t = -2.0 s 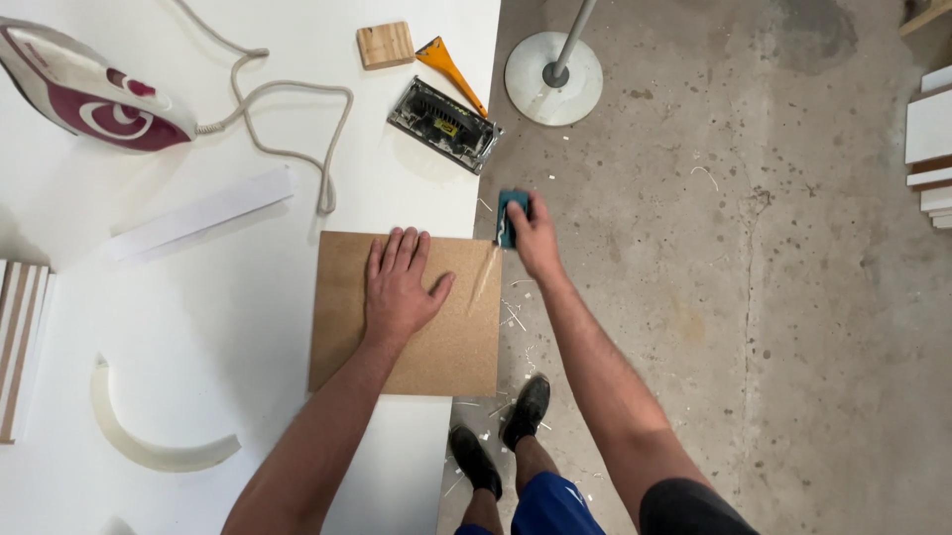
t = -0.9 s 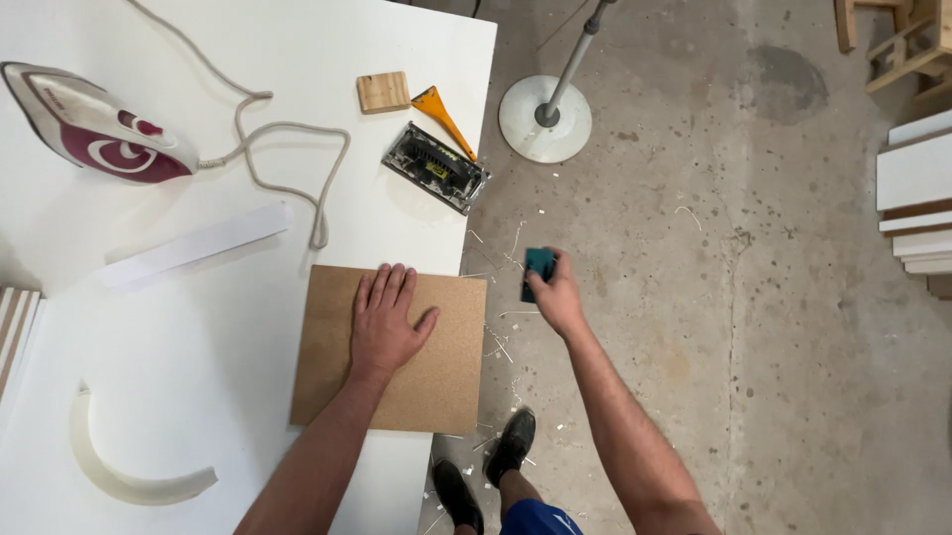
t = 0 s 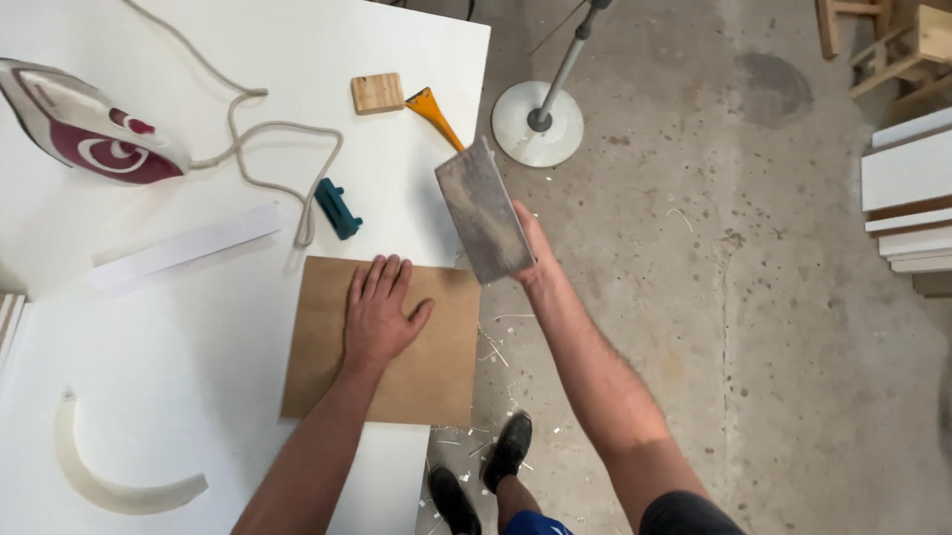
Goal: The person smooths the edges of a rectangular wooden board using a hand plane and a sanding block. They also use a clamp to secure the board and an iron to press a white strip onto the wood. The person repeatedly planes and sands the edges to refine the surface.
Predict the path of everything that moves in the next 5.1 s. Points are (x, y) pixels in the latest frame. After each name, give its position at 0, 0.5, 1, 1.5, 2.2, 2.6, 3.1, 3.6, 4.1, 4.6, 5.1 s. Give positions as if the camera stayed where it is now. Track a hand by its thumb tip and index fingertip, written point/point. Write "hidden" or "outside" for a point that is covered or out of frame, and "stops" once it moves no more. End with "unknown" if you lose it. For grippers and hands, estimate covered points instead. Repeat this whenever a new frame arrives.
black-handled sanding block: (485, 213) (480, 413) (477, 414) (474, 404) (475, 384) (476, 344) (462, 422) (463, 387) (485, 323) (482, 315) (472, 381)
left hand: (435, 306)/(412, 268) (433, 302)/(410, 265) (433, 300)/(409, 265) (433, 300)/(410, 265) (433, 299)/(411, 267) (432, 300)/(409, 267) (416, 293)/(407, 266) stops
right hand: (505, 205)/(484, 208) (492, 403)/(495, 387) (486, 406)/(489, 392) (487, 383)/(488, 375) (482, 372)/(487, 371) (482, 336)/(486, 335) (472, 400)/(481, 388) (471, 362)/(481, 362) (492, 313)/(495, 310) (493, 309)/(494, 306) (484, 368)/(487, 360)

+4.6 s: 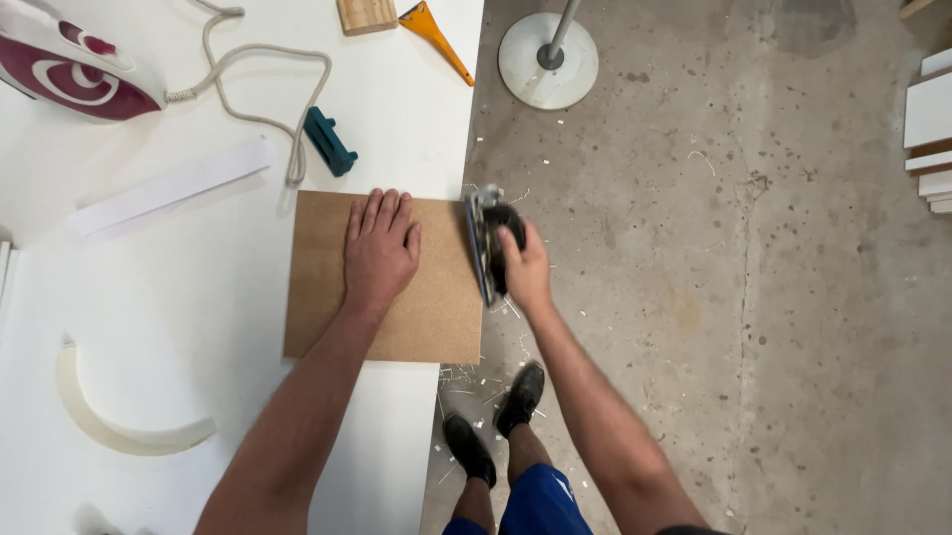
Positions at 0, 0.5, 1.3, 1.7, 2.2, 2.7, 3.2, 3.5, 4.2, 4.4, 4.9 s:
teal edge trimmer: (329, 141) (329, 141) (329, 141) (329, 141) (329, 141) (361, 146) (327, 146) stops
black-handled sanding block: (491, 245) (482, 315) (474, 298) (441, 120) (423, 92) stops
orange scraper: (434, 37) (434, 37) (434, 37) (434, 37) (434, 37) (434, 37) (436, 16) (436, 18) (486, 378) (468, 410) (474, 340)
right hand: (502, 242)/(503, 238) (494, 302)/(497, 295) (481, 284)/(492, 288) (438, 100)/(460, 109) (336, 128)/(344, 103) (359, 163)/(358, 120) (418, 14)/(441, 19) (462, 29)/(455, 17) (493, 367)/(482, 366) (472, 401)/(462, 395) (477, 336)/(469, 331)

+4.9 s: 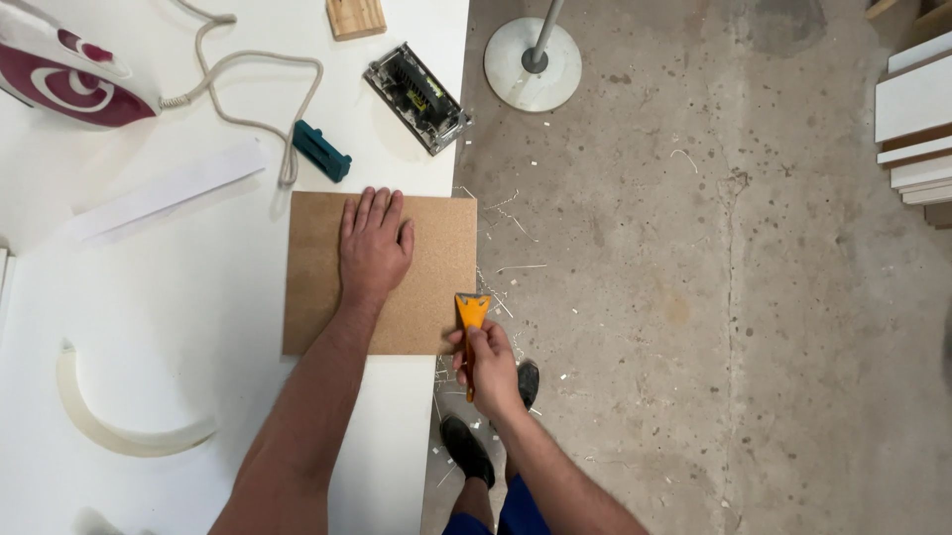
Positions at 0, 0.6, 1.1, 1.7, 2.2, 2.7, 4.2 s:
black-handled sanding block: (416, 98) (416, 98) (416, 98) (495, 313) (477, 270) (471, 299) (466, 230)
orange scraper: (472, 333) (517, 124) (419, 11) (424, 19) stops
right hand: (474, 328)/(466, 325) (502, 130)/(514, 120) (391, 55)/(426, 50) (508, 301)/(506, 291) (489, 256)/(493, 249) (477, 286)/(488, 286) (461, 226)/(479, 227)

